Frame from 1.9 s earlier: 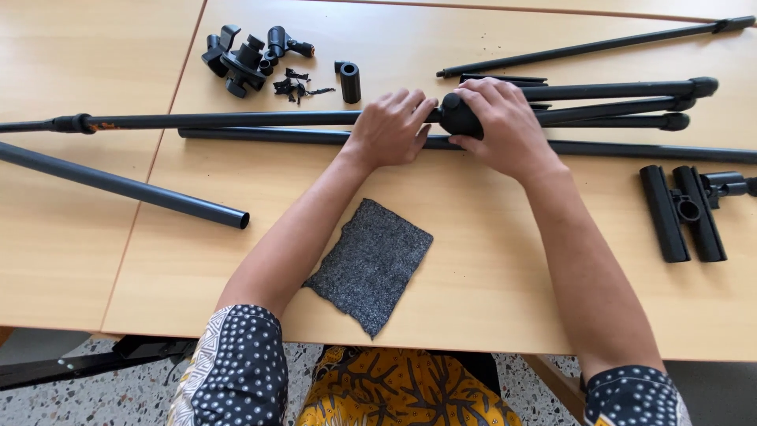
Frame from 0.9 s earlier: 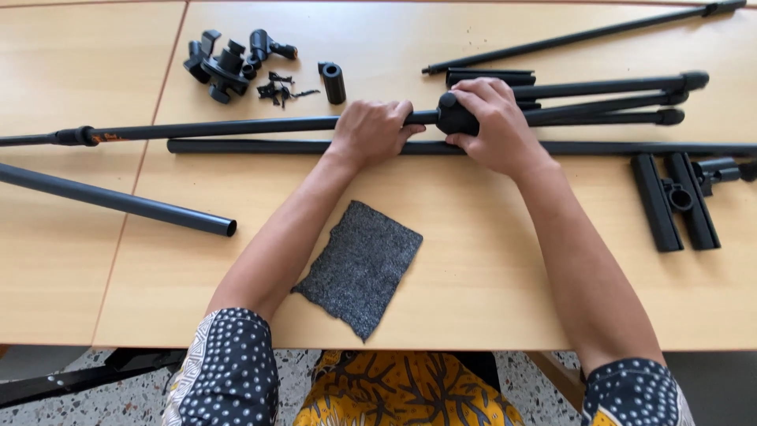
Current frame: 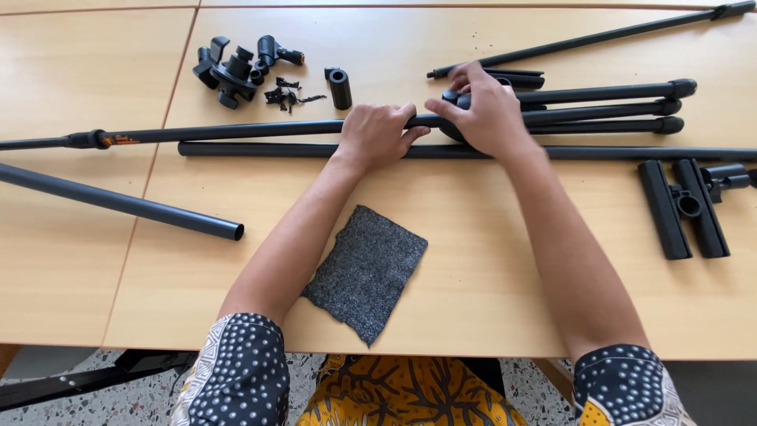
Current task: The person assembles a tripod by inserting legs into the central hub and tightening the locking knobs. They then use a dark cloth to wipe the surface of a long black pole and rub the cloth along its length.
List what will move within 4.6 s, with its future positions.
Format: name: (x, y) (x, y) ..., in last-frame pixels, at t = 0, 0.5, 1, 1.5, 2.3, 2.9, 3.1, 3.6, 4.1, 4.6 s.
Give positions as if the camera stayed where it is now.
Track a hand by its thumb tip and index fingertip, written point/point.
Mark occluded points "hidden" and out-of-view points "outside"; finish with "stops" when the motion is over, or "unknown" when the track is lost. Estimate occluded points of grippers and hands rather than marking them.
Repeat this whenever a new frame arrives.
black folding tripod stand: (453, 121) (457, 121) (457, 115) (447, 115) (455, 109) (453, 108) (455, 109) (454, 109) (451, 107) (467, 109)
left hand: (427, 128)/(404, 120) (427, 127)/(399, 125) (426, 129)/(400, 124) (421, 127)/(393, 121) (413, 121)/(395, 116) (412, 122)/(391, 114) (413, 122)/(394, 113) (412, 121)/(395, 110) (410, 119)/(394, 110) (423, 123)/(407, 107)
right hand: (427, 104)/(452, 82) (447, 96)/(440, 94) (451, 145)/(453, 96) (441, 141)/(446, 94) (441, 129)/(487, 96) (439, 130)/(489, 93) (447, 128)/(489, 95) (474, 131)/(492, 101) (479, 133)/(496, 104) (551, 106)/(552, 100)

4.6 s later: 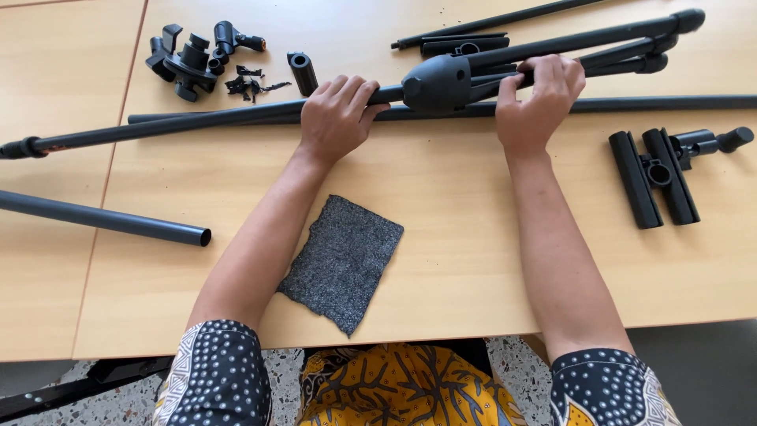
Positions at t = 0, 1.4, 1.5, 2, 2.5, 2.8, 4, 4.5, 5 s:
black folding tripod stand: (435, 85) (427, 93) (427, 93) (432, 102) (436, 106) (435, 102) (430, 85) (432, 82) (434, 77)
left hand: (390, 101)/(373, 86) (382, 104)/(366, 90) (380, 104)/(366, 88) (387, 110)/(369, 102) (395, 115)/(378, 104) (391, 109)/(374, 97) (380, 97)/(371, 79) (384, 101)/(380, 81) (385, 104)/(381, 84)
right hand: (520, 77)/(521, 71) (662, 84)/(668, 95) (667, 87)/(674, 99) (685, 98)/(704, 71) (449, 115)/(451, 62) (441, 131)/(463, 54) (404, 118)/(460, 84) (399, 110)/(418, 95) (401, 108)/(406, 93)

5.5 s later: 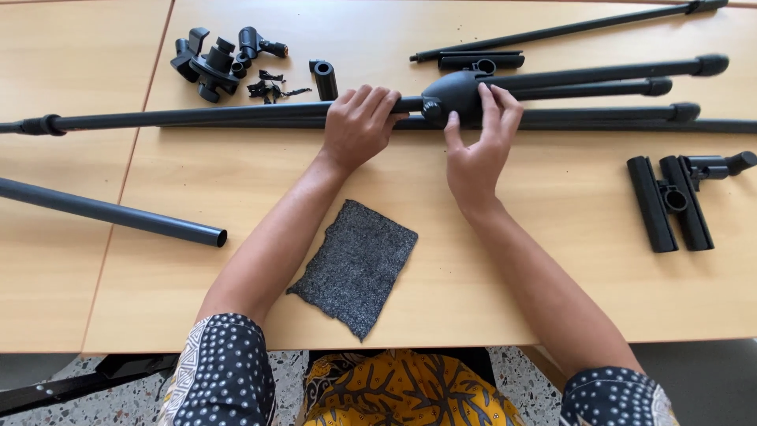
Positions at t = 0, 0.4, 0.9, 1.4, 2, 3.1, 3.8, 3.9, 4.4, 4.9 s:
black folding tripod stand: (451, 97) (450, 97) (440, 101) (440, 100) (447, 98) (444, 81) (451, 95) (449, 95) (457, 96) (458, 95)
left hand: (405, 111)/(397, 94) (402, 110)/(396, 91) (403, 114)/(402, 92) (401, 113)/(378, 102) (411, 112)/(389, 97) (403, 99)/(379, 83) (416, 109)/(398, 91) (415, 108)/(397, 92) (415, 109)/(381, 98) (417, 108)/(384, 97)
right hand: (457, 113)/(480, 86) (448, 118)/(469, 96) (435, 118)/(468, 88) (435, 127)/(466, 77) (449, 123)/(473, 76) (477, 105)/(500, 86) (447, 121)/(488, 57) (444, 119)/(485, 60) (441, 125)/(495, 68) (443, 121)/(499, 68)

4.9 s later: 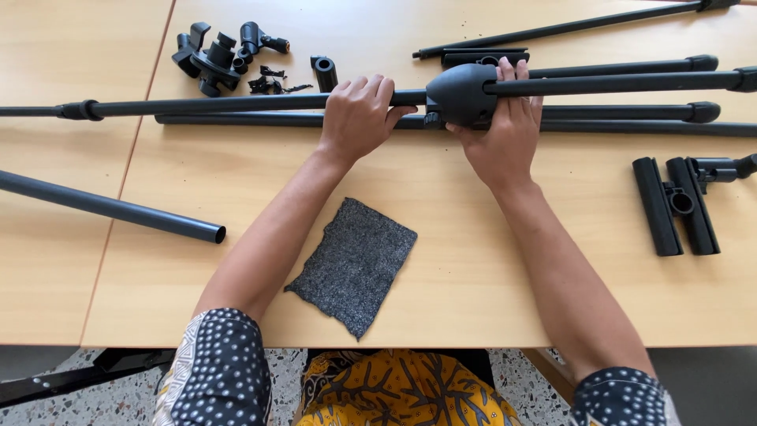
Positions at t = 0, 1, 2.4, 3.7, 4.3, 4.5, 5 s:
black folding tripod stand: (460, 95) (461, 94) (444, 98) (447, 99) (442, 102) (443, 98) (424, 82)
left hand: (419, 107)/(385, 95) (414, 105)/(383, 90) (423, 122)/(413, 78) (428, 129)/(424, 96) (417, 120)/(418, 101) (415, 120)/(411, 100) (386, 89)/(392, 67)
right hand: (445, 120)/(503, 67) (449, 113)/(506, 80) (436, 126)/(471, 107) (408, 129)/(428, 116) (407, 129)/(426, 119) (403, 141)/(412, 127) (464, 125)/(472, 117)

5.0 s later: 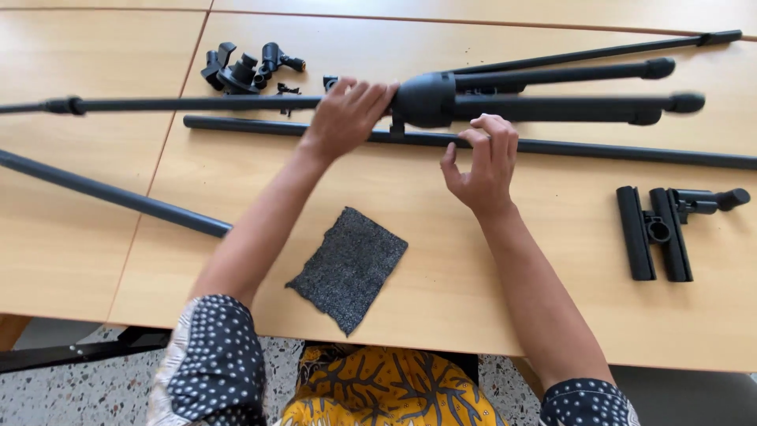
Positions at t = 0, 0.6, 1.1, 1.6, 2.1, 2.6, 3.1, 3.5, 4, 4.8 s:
black folding tripod stand: (423, 101) outside (371, 28) stops
long plain black pole: (520, 146) (520, 146) (520, 146) (520, 146) (490, 150) (460, 146) (435, 138) (445, 136) (442, 136) (455, 135)
dark grey cloth: (349, 269) (349, 269) (349, 269) (349, 269) (349, 269) (349, 269) (349, 269) (349, 269) (349, 269) (333, 269)
short black plastic sleeve: (331, 83) (331, 83) (331, 83) (331, 83) (328, 94) (325, 105) (317, 68) stops
black H-shaped double clamp: (655, 232) (655, 232) (655, 232) (655, 232) (655, 232) (655, 232) (654, 234) (626, 228) (655, 229) (648, 230)
black swivel joint: (695, 202) (695, 202) (695, 202) (695, 202) (695, 202) (695, 202) (684, 199) (646, 181) (666, 181) (666, 181)
left hand: (389, 105)/(395, 86) (318, 4)/outside (346, 39)/(339, 32) (346, 40)/(347, 20) (358, 148)/(355, 125) (329, 150)/(325, 128) (288, 146)/(283, 126) (298, 146)/(295, 128) (266, 143)/(282, 131) (330, 157)/(331, 128)
right hand: (456, 143)/(462, 137) (421, 164)/(425, 135) (414, 167)/(416, 138) (425, 161)/(436, 135) (427, 159)/(431, 144) (473, 148)/(477, 129) (657, 194)/(694, 186) (618, 180)/(658, 166) (585, 205)/(592, 194) (333, 277)/(333, 234)

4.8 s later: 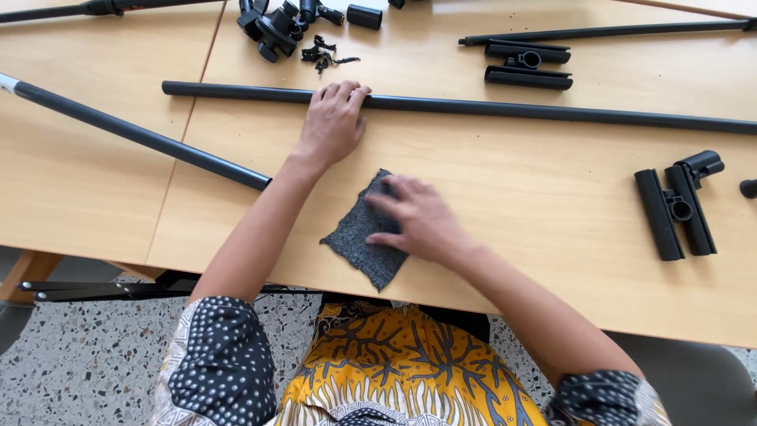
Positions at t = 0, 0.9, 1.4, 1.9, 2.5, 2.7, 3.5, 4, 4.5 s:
dark grey cloth: (369, 231) (457, 154) (452, 157) (452, 159) (451, 163) (449, 162) (371, 160) (281, 141) (267, 136)
bunch of small black scraps: (323, 56) (336, 57) (361, 44) hidden hidden hidden hidden hidden hidden
left hand: (363, 121)/(367, 90) (345, 62)/(329, 41) (356, 41)/(372, 35) (358, 81)/(342, 73) (407, 77)/(409, 80) (386, 77)/(399, 82) (96, 71)/(87, 52) outside/(23, 120) outside
right hand: (366, 240)/(367, 198) (461, 146)/(457, 142) (455, 147)/(451, 144) (454, 150)/(452, 149) (453, 153)/(450, 151) (452, 153)/(448, 149) (381, 148)/(382, 150) (288, 129)/(289, 131) (275, 129)/(277, 129)

